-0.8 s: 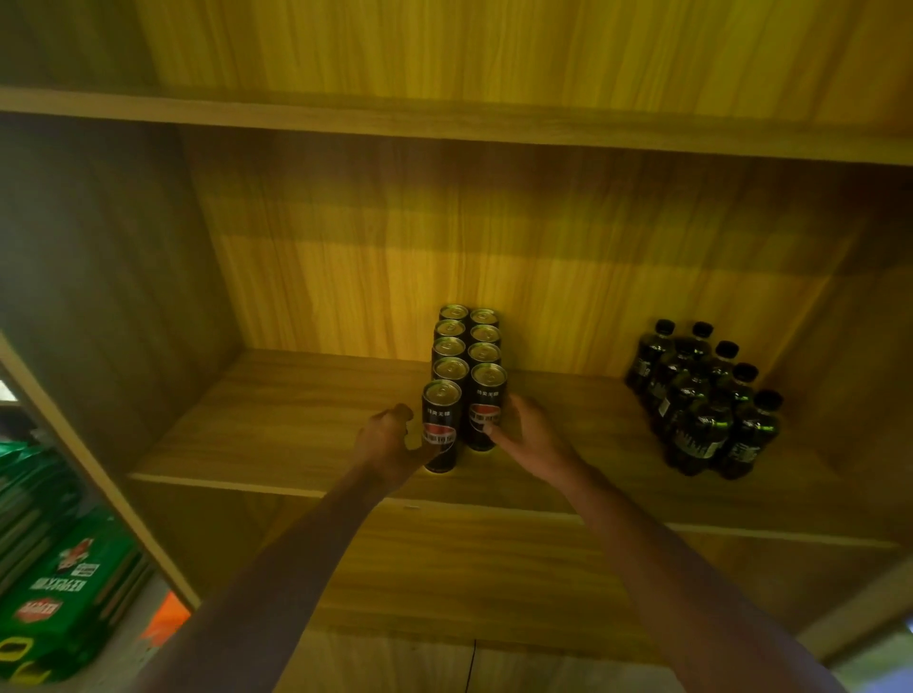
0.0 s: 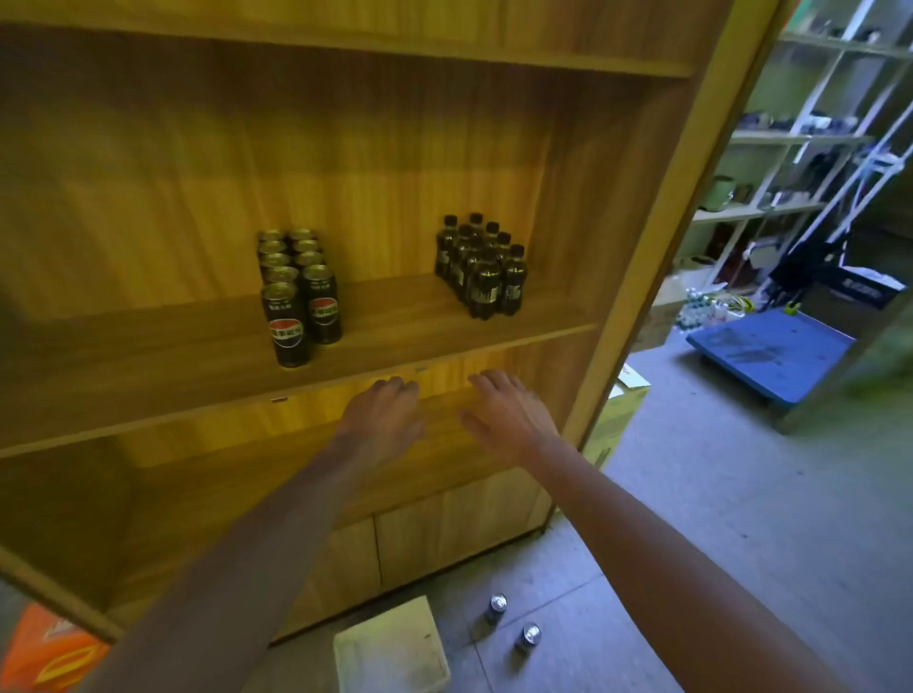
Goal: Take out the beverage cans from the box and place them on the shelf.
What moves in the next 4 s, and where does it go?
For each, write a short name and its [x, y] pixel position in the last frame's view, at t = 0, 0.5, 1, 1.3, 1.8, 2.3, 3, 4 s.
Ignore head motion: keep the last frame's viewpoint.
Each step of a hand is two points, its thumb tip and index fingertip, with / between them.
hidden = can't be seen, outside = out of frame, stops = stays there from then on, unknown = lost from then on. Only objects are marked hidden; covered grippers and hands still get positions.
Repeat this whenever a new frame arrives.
black Pepsi can: [495, 609] [495, 609] [495, 609] [502, 610] [504, 564] [402, 420] [284, 328] [291, 322]
black Pepsi can: [528, 639] [528, 639] [528, 639] [526, 637] [531, 578] [440, 410] [326, 316] [323, 306]
left hand: [432, 420]/[419, 396] [502, 568]/[497, 553] [497, 627]/[489, 609] [507, 625]/[498, 605] [511, 581]/[500, 558] [423, 446]/[404, 421] [305, 338]/[275, 333] [311, 336]/[280, 333]
right hand: [469, 412]/[480, 382] [544, 573]/[556, 561] [521, 649]/[539, 641] [519, 642]/[533, 634] [523, 584]/[538, 569] [434, 431]/[449, 410] [319, 333]/[321, 305] [317, 320]/[325, 296]

